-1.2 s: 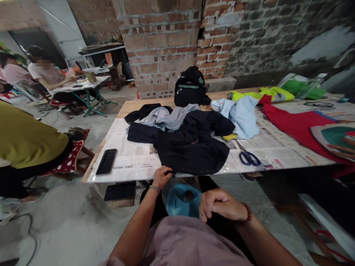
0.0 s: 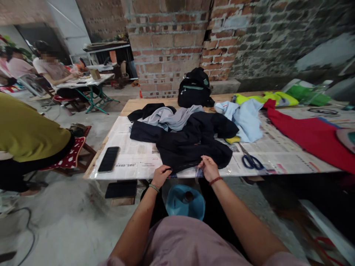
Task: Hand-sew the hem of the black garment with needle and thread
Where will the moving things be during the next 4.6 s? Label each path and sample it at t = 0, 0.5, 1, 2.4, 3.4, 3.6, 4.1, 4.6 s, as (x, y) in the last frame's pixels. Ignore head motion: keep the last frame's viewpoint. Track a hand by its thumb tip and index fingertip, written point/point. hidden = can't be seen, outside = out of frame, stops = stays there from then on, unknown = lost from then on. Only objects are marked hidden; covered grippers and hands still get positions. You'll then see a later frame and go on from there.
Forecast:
sewing needle with thread: (201, 159) (178, 176) (176, 176) (175, 172) (174, 171) (174, 170) (175, 168) (181, 164)
right hand: (203, 156)/(202, 157) (185, 177)/(183, 177) (179, 177)/(176, 178) (177, 175)/(176, 179) (176, 171)/(174, 171) (175, 169)/(174, 169) (175, 165)/(177, 166) (180, 160)/(183, 161)

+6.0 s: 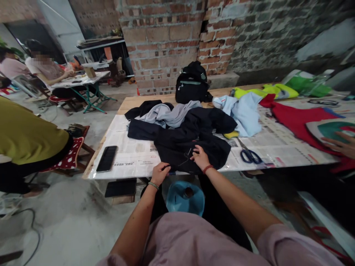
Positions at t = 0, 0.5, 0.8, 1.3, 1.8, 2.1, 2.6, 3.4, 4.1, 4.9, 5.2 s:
sewing needle with thread: (190, 151) (192, 152) (192, 152) (192, 152) (192, 152) (191, 151) (196, 153) (189, 181) (184, 176) stops
left hand: (170, 167)/(171, 167) (171, 171)/(174, 170) (172, 176)/(176, 176) (165, 186)/(167, 188) (168, 196)/(169, 196) (169, 199)/(170, 198) (169, 200)/(171, 199) (174, 175)/(176, 180) (179, 180)/(176, 183) (181, 181)/(176, 183) (182, 181)/(177, 183)
right hand: (194, 153)/(195, 146) (211, 148)/(208, 145) (210, 150)/(207, 147) (210, 152)/(207, 151) (205, 151)/(204, 152) (194, 153)/(193, 151) (197, 153)/(196, 153) (194, 186)/(194, 184) (188, 173)/(186, 171) (186, 177)/(183, 177) (186, 177)/(185, 180)

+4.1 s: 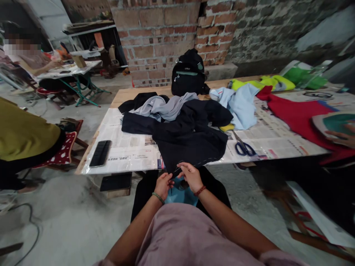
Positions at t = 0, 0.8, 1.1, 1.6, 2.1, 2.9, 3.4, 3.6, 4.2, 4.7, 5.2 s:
sewing needle with thread: (177, 169) (177, 171) (177, 171) (176, 171) (177, 170) (186, 157) (174, 164) (173, 163) (171, 161) (171, 161) (172, 158)
left hand: (173, 174)/(170, 176) (175, 174)/(170, 176) (176, 174)/(171, 176) (176, 174)/(170, 178) (174, 173)/(172, 178) (174, 167)/(173, 165) (173, 163)/(172, 165) (173, 161)/(171, 164) stops
right hand: (181, 166)/(179, 165) (179, 170)/(177, 170) (180, 170)/(179, 173) (177, 170)/(177, 174) (178, 169)/(177, 173) (185, 158)/(183, 162) (176, 165)/(173, 165) (176, 164)/(173, 163) (173, 160)/(172, 161) (173, 161)/(172, 163) (174, 158)/(172, 160)

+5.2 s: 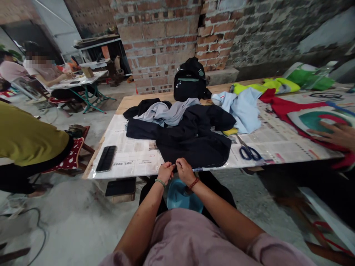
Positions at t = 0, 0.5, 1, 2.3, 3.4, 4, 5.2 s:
sewing needle with thread: (176, 163) (185, 156) (177, 162) (178, 174) (179, 172) (179, 171) (178, 166)
right hand: (178, 163)/(176, 165) (186, 152)/(188, 154) (181, 168)/(175, 170) (180, 174)/(179, 177) (181, 174)/(180, 177) (179, 171)/(178, 174) (179, 167)/(177, 167)

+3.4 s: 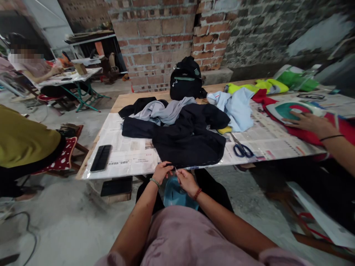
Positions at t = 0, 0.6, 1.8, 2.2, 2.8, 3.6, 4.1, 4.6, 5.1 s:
sewing needle with thread: (176, 170) (175, 170) (174, 165) (174, 165) (175, 163) (174, 160) (176, 162) (180, 156) (179, 154)
right hand: (177, 172)/(176, 175) (175, 169)/(174, 172) (175, 165)/(173, 166) (176, 167)/(174, 166) (176, 164)/(175, 165) (175, 162)/(175, 160) (176, 161)/(176, 161) (183, 151)/(185, 151) (182, 160)/(178, 160)

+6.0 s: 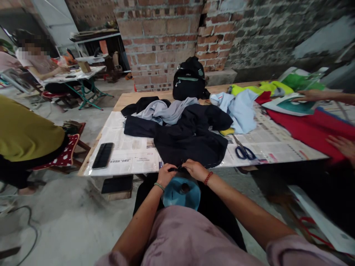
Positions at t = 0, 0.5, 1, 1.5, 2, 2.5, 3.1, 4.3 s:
left hand: (175, 172)/(177, 169) (175, 172)/(177, 169) (176, 169)/(176, 168) (176, 169)/(176, 167) (175, 169)/(176, 167) (174, 168)/(175, 167) stops
right hand: (185, 167)/(180, 168) (185, 168)/(180, 169) (183, 168)/(179, 172) (178, 163)/(179, 161) (177, 162)/(178, 166) (176, 165)/(177, 169) (182, 171)/(180, 168) (178, 164)/(176, 167)

